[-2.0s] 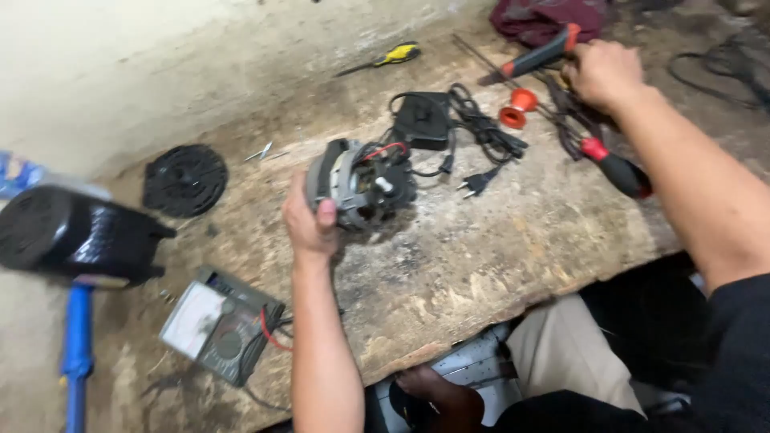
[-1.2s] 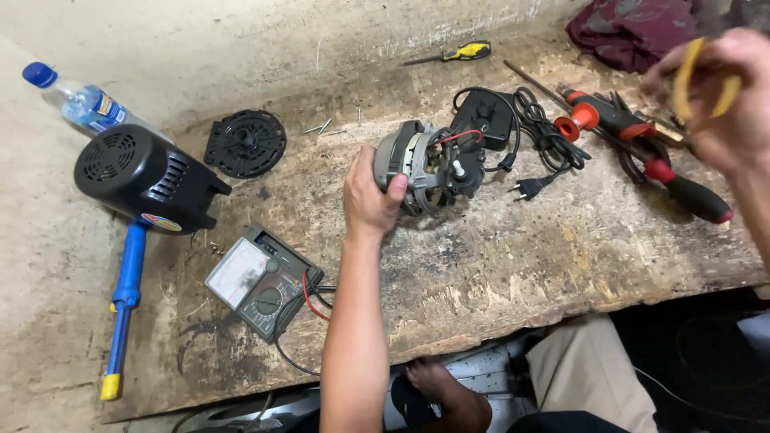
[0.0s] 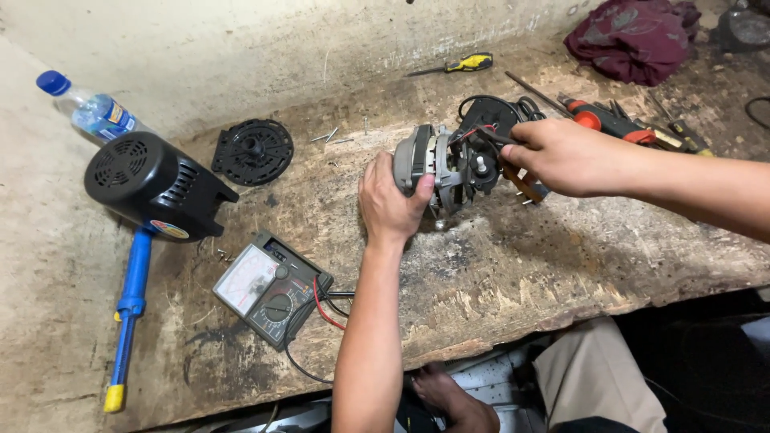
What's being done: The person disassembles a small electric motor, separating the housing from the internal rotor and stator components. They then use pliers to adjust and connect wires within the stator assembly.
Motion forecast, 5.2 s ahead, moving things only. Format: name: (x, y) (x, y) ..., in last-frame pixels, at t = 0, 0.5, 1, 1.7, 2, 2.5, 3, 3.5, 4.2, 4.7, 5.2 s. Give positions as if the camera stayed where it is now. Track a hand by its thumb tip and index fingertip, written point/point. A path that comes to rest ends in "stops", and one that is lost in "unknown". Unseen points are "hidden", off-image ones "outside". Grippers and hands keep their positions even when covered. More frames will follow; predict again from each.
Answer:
yellow-handled pliers: (515, 164) (512, 167) (505, 140) (523, 181) (520, 187) (557, 85) (577, 121) stops
silver motor housing with gearbox and rotor: (467, 170) (468, 173) (472, 172) (469, 174) (469, 175) (463, 170) (461, 183) (461, 190) (463, 177) (455, 168) (455, 170)
left hand: (436, 184)/(404, 171) (434, 183)/(405, 168) (439, 186)/(403, 167) (435, 185)/(404, 169) (438, 187)/(402, 172) (420, 182)/(385, 149) (416, 191)/(402, 167) (419, 198)/(407, 168) (420, 186)/(407, 167) (413, 170)/(392, 158) (414, 177)/(393, 162)
right hand: (504, 151)/(513, 172) (493, 141)/(503, 160) (506, 132)/(515, 152) (512, 156)/(517, 186) (505, 159)/(511, 188) (559, 101)/(579, 106) (483, 141)/(459, 145) (494, 141)/(484, 134) (484, 142)/(485, 122) (445, 195)/(467, 140) (452, 194)/(469, 150)

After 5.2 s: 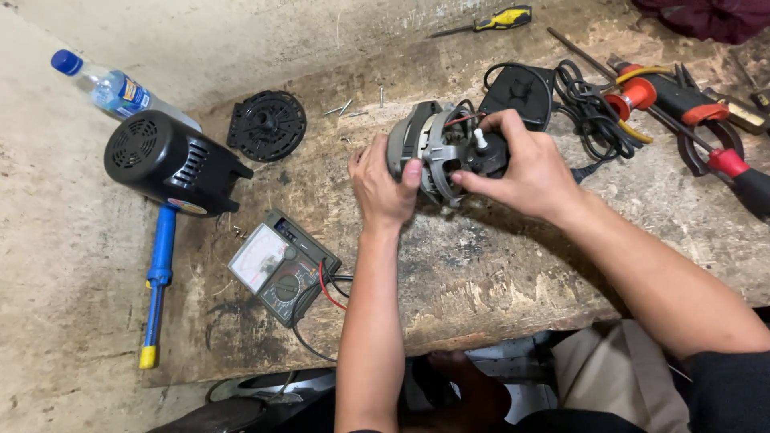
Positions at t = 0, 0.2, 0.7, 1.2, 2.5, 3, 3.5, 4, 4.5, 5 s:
silver motor housing with gearbox and rotor: (467, 155) (470, 158) (476, 158) (484, 157) (469, 164) (470, 169) (477, 173) (474, 166) stops
left hand: (417, 165)/(401, 143) (416, 166)/(404, 145) (414, 158)/(404, 139) (444, 165)/(400, 131) (430, 151)/(394, 118) (434, 154)/(401, 119) (442, 157)/(407, 119) (436, 156)/(400, 120) (426, 151)/(393, 121) (426, 151)/(393, 123)
right hand: (462, 182)/(484, 132) (465, 190)/(489, 136) (468, 187)/(498, 135) (474, 184)/(500, 132) (513, 135)/(514, 130) (509, 154)/(501, 124) (510, 155)/(499, 135) (500, 135)/(477, 111) (498, 180)/(518, 159) (474, 196)/(494, 148)

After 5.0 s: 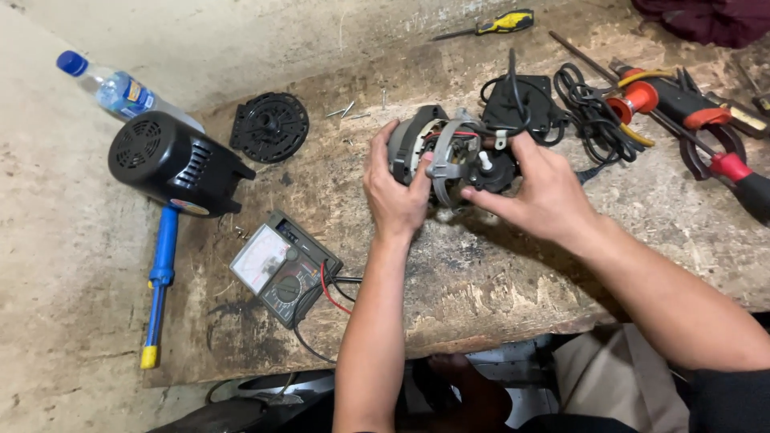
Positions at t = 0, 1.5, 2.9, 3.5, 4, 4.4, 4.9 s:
motor stator with copper coils: (417, 149) (418, 151) (420, 156) (436, 165) (438, 191) (441, 196) (433, 202)
silver motor housing with gearbox and rotor: (470, 166) (535, 152) (537, 148) (544, 134) (544, 125) (548, 124) (537, 140)
left hand: (428, 153)/(396, 125) (416, 152)/(387, 126) (426, 157)/(396, 124) (424, 158)/(403, 125) (422, 165)/(430, 167) (431, 170)/(426, 167) (432, 174)/(403, 159)
right hand: (476, 198)/(496, 150) (537, 177)/(563, 104) (551, 131)/(540, 108) (561, 103)/(538, 102) (560, 90)/(554, 99) (558, 88)/(558, 102) (543, 114)/(551, 102)

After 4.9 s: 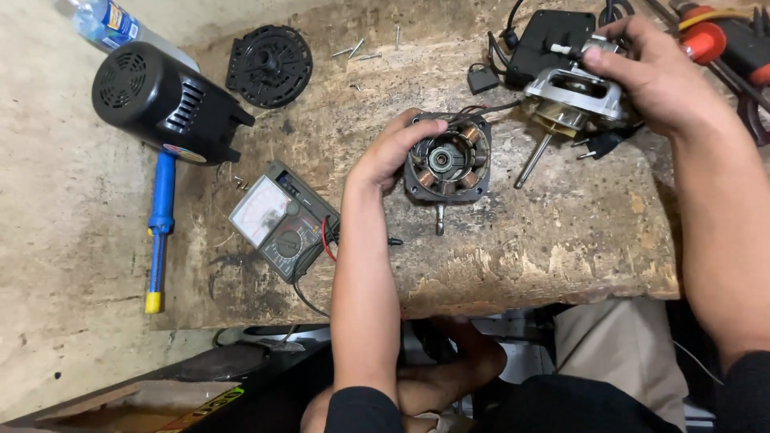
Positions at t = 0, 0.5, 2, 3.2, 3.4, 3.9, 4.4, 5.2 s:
silver motor housing with gearbox and rotor: (574, 89) (573, 93) (577, 96) (565, 95) (568, 94) (568, 90) (558, 95) (516, 85)
left hand: (448, 125)/(415, 106) (399, 84)/(408, 82) (520, 134)/(509, 111) (418, 97)/(423, 86) (390, 88)/(381, 78) (519, 123)/(503, 73) (582, 111)/(560, 46) (522, 45)/(502, 54)
right hand: (586, 56)/(596, 41) (584, 58)/(594, 44) (589, 57)/(576, 47) (573, 61)/(574, 41) (590, 56)/(583, 38) (573, 100)/(573, 35) (568, 105)/(575, 45) (592, 110)/(606, 124)

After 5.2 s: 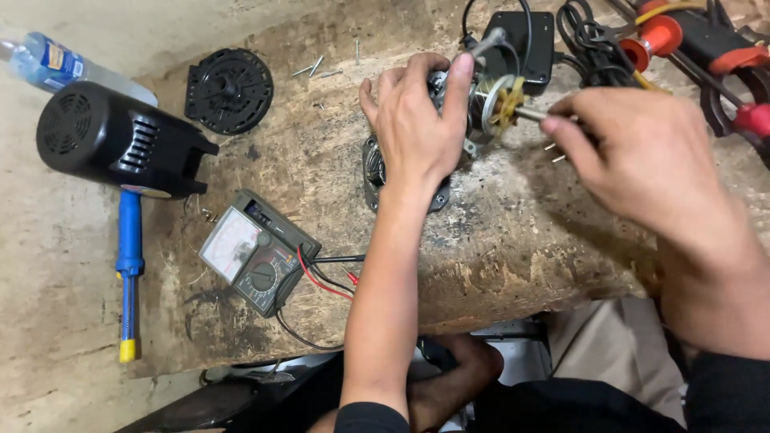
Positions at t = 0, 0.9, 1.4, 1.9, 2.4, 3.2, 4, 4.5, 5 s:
silver motor housing with gearbox and rotor: (467, 101) (459, 83) (453, 74) (460, 76) (475, 88) (492, 95) (506, 88) (513, 93) (512, 95)
left hand: (461, 66)/(450, 69) (494, 145)/(431, 48) (483, 141)/(428, 45) (488, 147)/(435, 47) (495, 165)/(451, 54) (508, 170)/(461, 60) (523, 180)/(443, 32) (527, 180)/(465, 42) (531, 178)/(467, 48)
right hand: (546, 120)/(562, 132) (559, 85)/(556, 74) (548, 94)/(553, 113) (520, 108)/(523, 90) (526, 111)/(539, 136) (536, 128)/(536, 143) (554, 112)/(556, 114) (551, 127)/(554, 113) (552, 131)/(555, 114)

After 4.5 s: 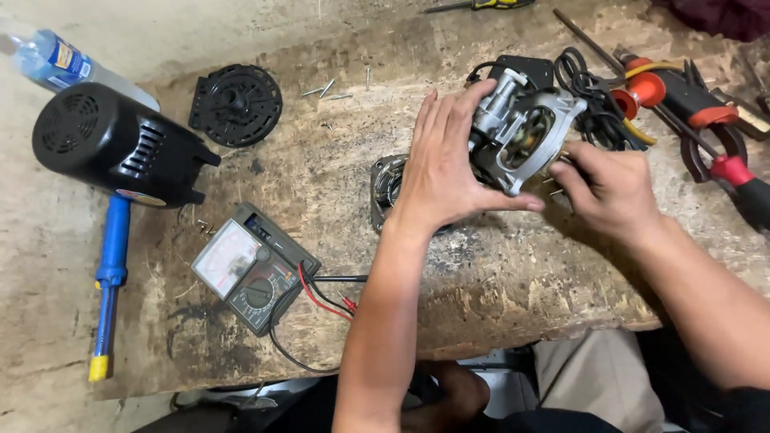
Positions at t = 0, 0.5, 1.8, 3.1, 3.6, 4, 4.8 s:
silver motor housing with gearbox and rotor: (523, 132) (522, 134) (496, 115) (559, 156) (554, 149) (528, 148) (511, 152)
left hand: (538, 213)/(488, 84) (541, 212)/(489, 89) (515, 189)/(455, 77) (563, 226)/(535, 100) (532, 201)/(480, 72) (373, 109)/(368, 104) (384, 170)/(376, 166)
right hand: (554, 166)/(557, 153) (554, 170)/(557, 155) (585, 166)/(593, 147) (545, 188)/(539, 150) (547, 189)/(554, 128) (525, 180)/(544, 128) (508, 185)/(527, 127)

